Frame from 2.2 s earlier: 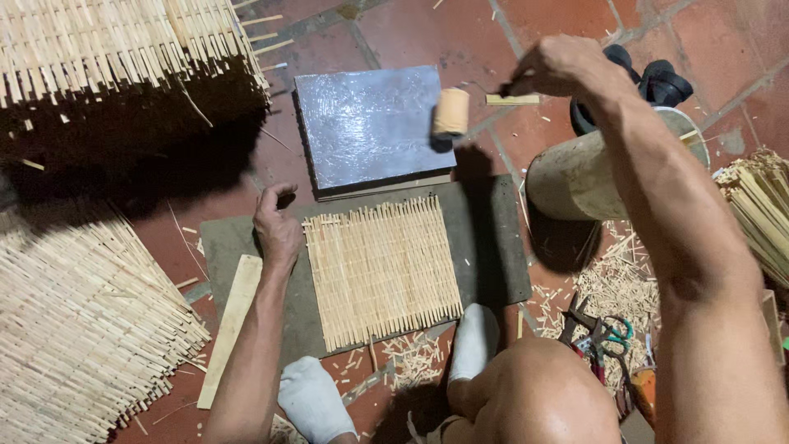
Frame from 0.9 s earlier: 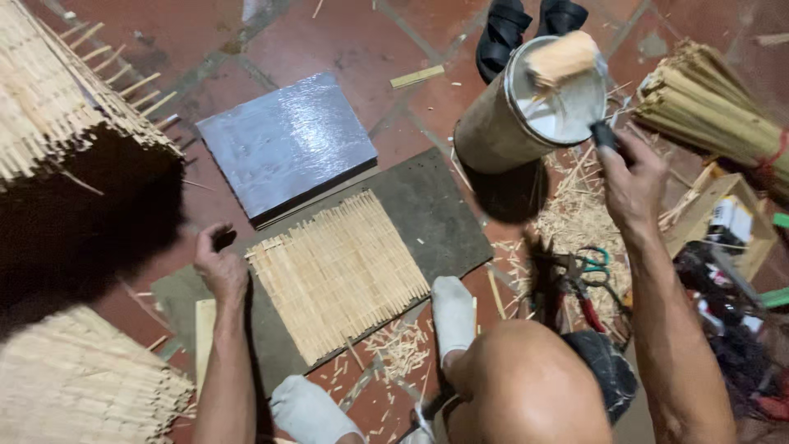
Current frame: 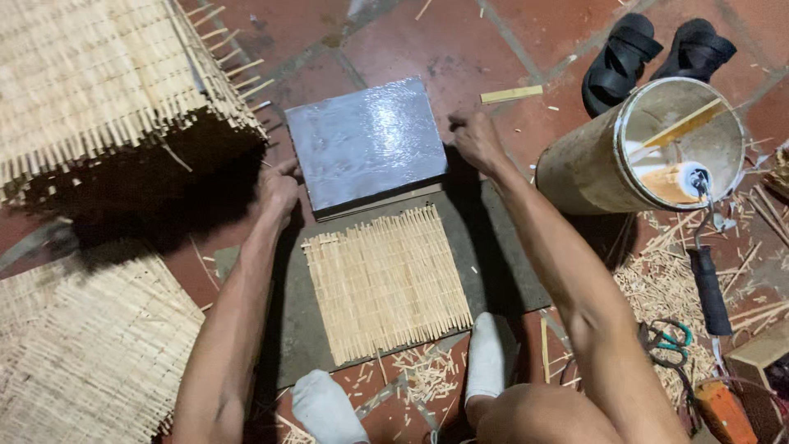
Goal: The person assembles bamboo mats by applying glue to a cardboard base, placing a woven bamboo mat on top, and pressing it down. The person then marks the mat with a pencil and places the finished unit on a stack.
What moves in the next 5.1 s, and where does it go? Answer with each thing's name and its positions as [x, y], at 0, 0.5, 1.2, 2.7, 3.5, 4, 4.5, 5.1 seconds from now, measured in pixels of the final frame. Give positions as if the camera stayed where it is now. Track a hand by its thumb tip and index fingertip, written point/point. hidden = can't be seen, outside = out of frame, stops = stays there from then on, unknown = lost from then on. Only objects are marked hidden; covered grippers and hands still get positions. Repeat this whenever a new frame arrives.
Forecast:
glue-coated cardboard sheet: [366, 143] [366, 143] [375, 111] [375, 286] [376, 284] [370, 285] [376, 285] [377, 284]
left hand: [290, 175]/[303, 151] [300, 182]/[306, 155] [281, 149]/[290, 131] [312, 333]/[312, 313] [299, 338]/[307, 319] [289, 338]/[298, 323] [297, 339]/[310, 326] [299, 335]/[311, 321]
right hand: [459, 125]/[443, 107] [448, 128]/[426, 118] [507, 128]/[470, 100] [470, 295]/[452, 268] [481, 293]/[446, 274] [484, 295]/[443, 275] [475, 293]/[451, 270] [470, 291]/[449, 267]

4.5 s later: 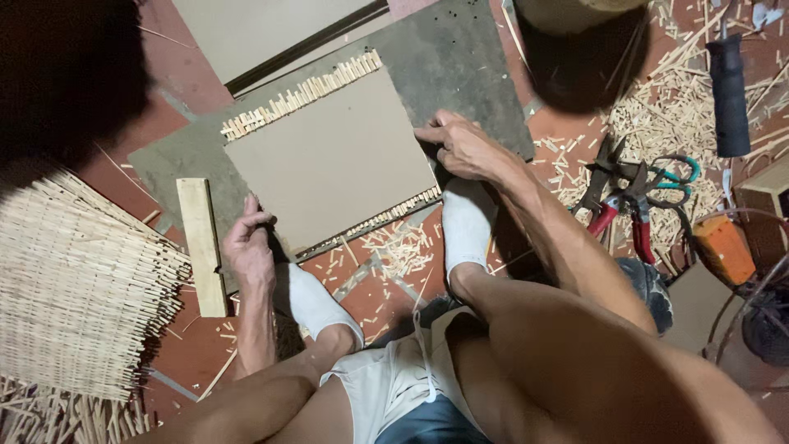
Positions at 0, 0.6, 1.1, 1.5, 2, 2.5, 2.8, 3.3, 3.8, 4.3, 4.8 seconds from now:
glue-coated cardboard sheet: [330, 160] [335, 160] [344, 147] [349, 133] [347, 123] [346, 126] [350, 126] [347, 141] [348, 145] [347, 142] [339, 153]
left hand: [263, 232]/[272, 216] [267, 228]/[275, 212] [280, 212]/[289, 195] [282, 200]/[292, 184] [284, 203]/[294, 179] [281, 200]/[293, 178] [286, 190]/[291, 176] [305, 195]/[288, 175] [316, 201]/[294, 181] [344, 180]/[324, 156] [338, 191]/[315, 159]
right hand: [449, 152]/[420, 130] [443, 151]/[417, 127] [429, 131]/[425, 115] [434, 120]/[430, 103] [437, 117]/[428, 97] [436, 115]/[426, 95] [437, 115]/[428, 96] [435, 125]/[432, 109] [426, 128]/[432, 116] [406, 137]/[386, 106] [333, 147]/[323, 108]

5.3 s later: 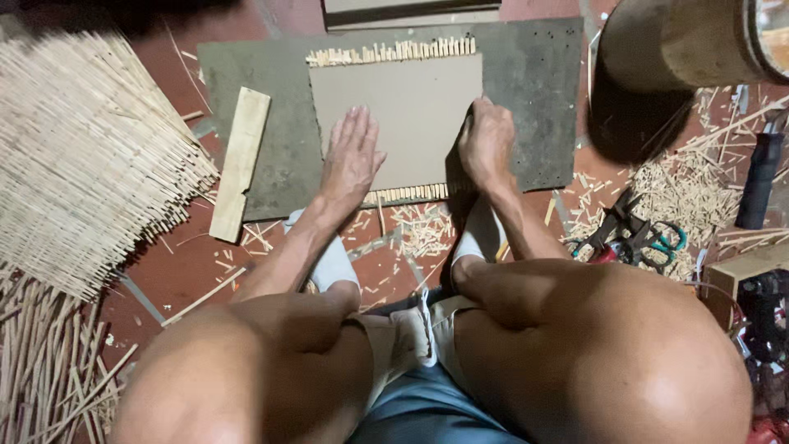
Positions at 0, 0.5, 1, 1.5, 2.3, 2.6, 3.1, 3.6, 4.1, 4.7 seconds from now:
trimmed woven bamboo mat: [392, 52] [392, 52] [393, 27] [373, 118] [397, 168] [393, 171] outside outside outside outside
left hand: [383, 156]/[372, 118] [386, 153]/[374, 118] [372, 153]/[351, 113] [237, 84]/[278, 60] [312, 182]/[324, 167] [312, 178]/[314, 171] outside outside outside outside
right hand: [474, 119]/[475, 107] [477, 96]/[480, 94] [486, 102]/[485, 88] [474, 157]/[454, 141] [489, 163]/[489, 149] [482, 168]/[484, 159] outside outside outside outside

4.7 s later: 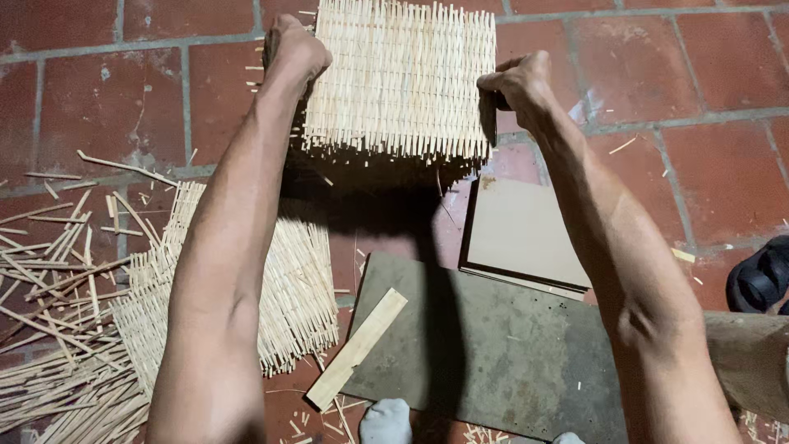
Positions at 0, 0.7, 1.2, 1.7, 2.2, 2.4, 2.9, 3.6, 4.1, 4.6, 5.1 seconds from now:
trimmed woven bamboo mat: [401, 76] [403, 107] [403, 107] [403, 107] [403, 107] [403, 107] [403, 107] [403, 107] [403, 107] hidden hidden
plain cardboard sheet: [526, 232] [526, 232] [526, 232] [526, 232] [530, 237] [532, 236] [569, 189] [525, 242] [525, 236] [528, 227] [523, 222]
left hand: [322, 61]/[291, 26] [313, 47]/[320, 39] [416, 357]/[410, 360] [411, 345]/[408, 336] [457, 264]/[454, 254] [456, 260]/[456, 248] [480, 212]/[483, 208] [456, 273]/[455, 251] [455, 264]/[453, 256] [454, 257]/[463, 239] [164, 371]/[156, 361]
right hand: [482, 78]/[491, 73] [521, 65]/[537, 62] [627, 402]/[619, 391] [586, 394]/[588, 382] [580, 285]/[576, 282] [579, 279]/[574, 283] [619, 245]/[614, 246] [569, 294]/[573, 283] [569, 293]/[577, 294] [571, 293]/[577, 283] [564, 410]/[565, 408]

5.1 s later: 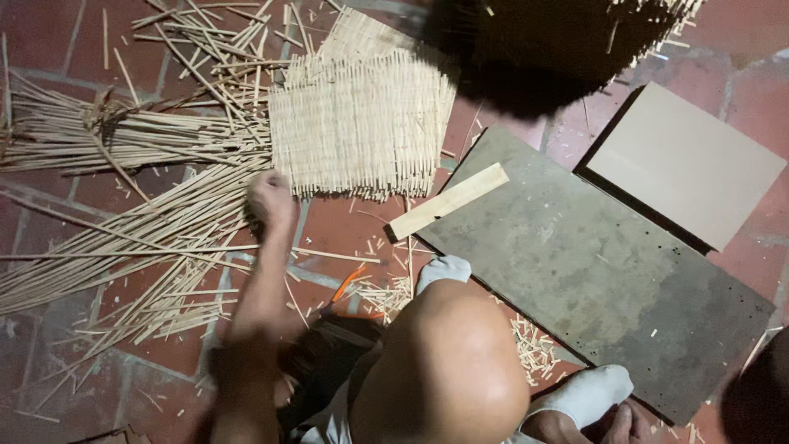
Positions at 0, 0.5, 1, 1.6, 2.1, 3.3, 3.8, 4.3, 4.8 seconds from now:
woven bamboo mat with protruding strips: [355, 130] [351, 132] [351, 130] [339, 125] [541, 98] [557, 288] [560, 282] [552, 286] [554, 287]
left hand: [286, 176]/[284, 166] [277, 149]/[257, 138] [263, 170]/[255, 161] [265, 145]/[270, 140] [398, 160]/[411, 143] [483, 298]/[493, 276] [459, 239]/[464, 224] [531, 314]/[560, 267] [530, 317]/[559, 270]
right hand: [625, 385]/[626, 386] [624, 398]/[630, 398] [626, 388]/[629, 394] [624, 396]/[628, 397] [642, 288]/[606, 282] [619, 357]/[635, 346] [648, 358]/[660, 348] [621, 319]/[630, 304] [644, 299]/[648, 295]

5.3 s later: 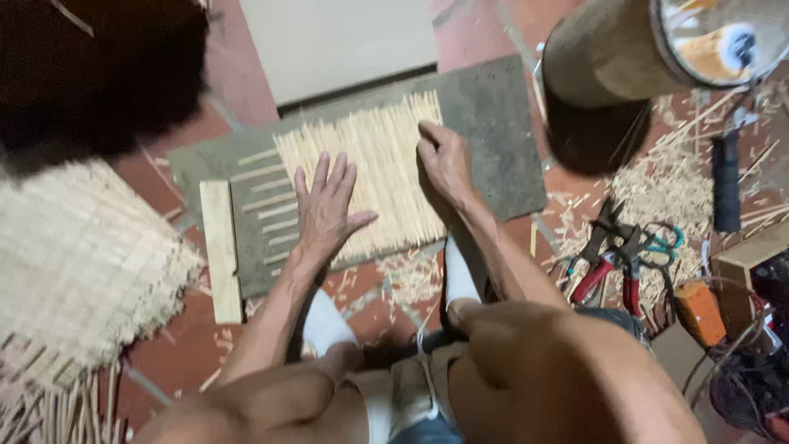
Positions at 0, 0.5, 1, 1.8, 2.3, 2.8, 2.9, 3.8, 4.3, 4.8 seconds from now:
woven bamboo mat with protruding strips: [366, 179] [369, 175] [368, 176] [369, 167] stops
left hand: [374, 218]/[352, 165] [374, 216]/[352, 161] [376, 213]/[352, 158] [252, 255]/[211, 241] [342, 245]/[316, 205] [341, 244]/[317, 205] [341, 244]/[317, 205] [341, 236]/[319, 197] stops
right hand: [424, 139]/[423, 121] [412, 115]/[421, 115] [399, 96]/[417, 103] [517, 194]/[514, 193] [473, 207]/[460, 175] [473, 205]/[458, 171] [474, 205]/[458, 173] [470, 181]/[454, 151] [475, 184]/[457, 152] [471, 151]/[462, 109]

